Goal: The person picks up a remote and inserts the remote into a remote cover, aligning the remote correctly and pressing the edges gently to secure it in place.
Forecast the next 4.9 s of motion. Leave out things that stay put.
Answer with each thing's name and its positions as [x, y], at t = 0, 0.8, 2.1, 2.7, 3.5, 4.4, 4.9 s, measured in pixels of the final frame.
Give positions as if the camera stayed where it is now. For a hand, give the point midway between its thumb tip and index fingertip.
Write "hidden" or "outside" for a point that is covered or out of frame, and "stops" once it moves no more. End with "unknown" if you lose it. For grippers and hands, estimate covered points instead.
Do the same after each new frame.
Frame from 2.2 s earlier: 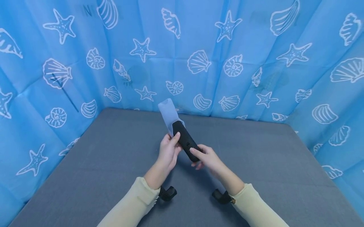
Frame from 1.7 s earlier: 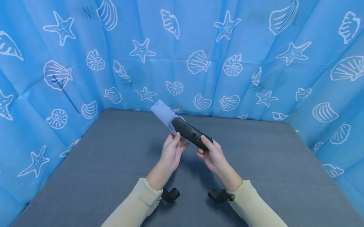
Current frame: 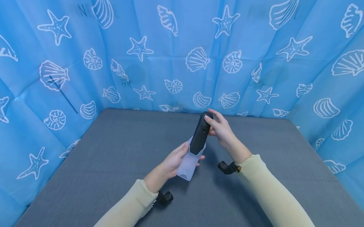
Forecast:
black remote control: [201, 134] [199, 133] [197, 130] [196, 131] [194, 132] [187, 129] [185, 129]
translucent silicone remote cover: [190, 161] [190, 159] [192, 156] [191, 157] [190, 156] [188, 154] [186, 155]
left hand: [196, 141] [194, 139] [191, 139] [190, 139] [191, 134] [189, 132] [188, 129]
right hand: [211, 112] [209, 114] [206, 114] [204, 114] [203, 115] [200, 139] [196, 141]

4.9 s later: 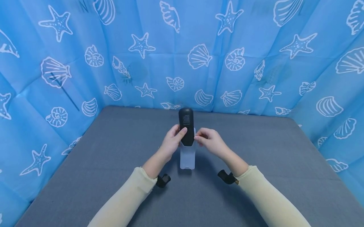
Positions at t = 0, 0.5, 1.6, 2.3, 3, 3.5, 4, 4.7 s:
black remote control: [187, 127] [187, 130] [189, 127] [191, 128] [190, 128] [192, 128] stops
right hand: [198, 139] [198, 137] [197, 130] [197, 131] [197, 128] stops

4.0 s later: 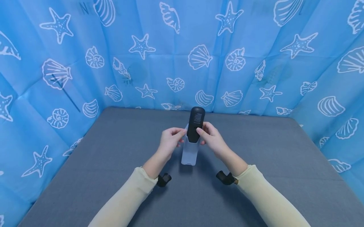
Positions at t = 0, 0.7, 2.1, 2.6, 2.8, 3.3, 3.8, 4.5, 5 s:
black remote control: [195, 127] [195, 129] [192, 129] [191, 129] [191, 129] [191, 129] [193, 131] [191, 134] [191, 134]
right hand: [200, 127] [200, 129] [202, 126] [203, 134] [203, 133] [201, 131] [199, 130] [196, 133] [196, 134]

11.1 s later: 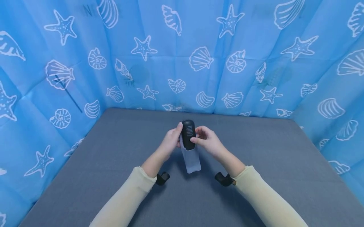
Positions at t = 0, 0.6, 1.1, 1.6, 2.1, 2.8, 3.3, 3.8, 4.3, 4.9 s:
right hand: [196, 135] [198, 134] [197, 131] [193, 133] [195, 132] [199, 131] [199, 136] [198, 134] [197, 133] [198, 123]

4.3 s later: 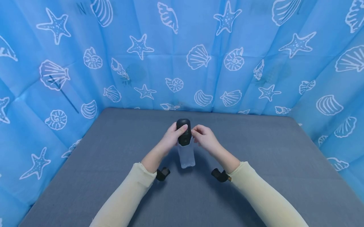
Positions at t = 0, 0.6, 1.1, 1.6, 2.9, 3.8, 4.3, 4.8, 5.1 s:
black remote control: [184, 136] [188, 133] [189, 135] [187, 138] [189, 141] [189, 148] [187, 151] [190, 145] [190, 143]
translucent silicone remote cover: [186, 151] [187, 148] [188, 152] [187, 153] [187, 135] [183, 139] [183, 140] [187, 137] [188, 135]
left hand: [190, 125] [186, 128] [187, 129] [186, 130] [193, 143] [190, 146] [189, 147] [191, 147] [193, 146]
right hand: [196, 132] [196, 122] [192, 121] [189, 126] [198, 130] [191, 140] [192, 141] [195, 137] [197, 135]

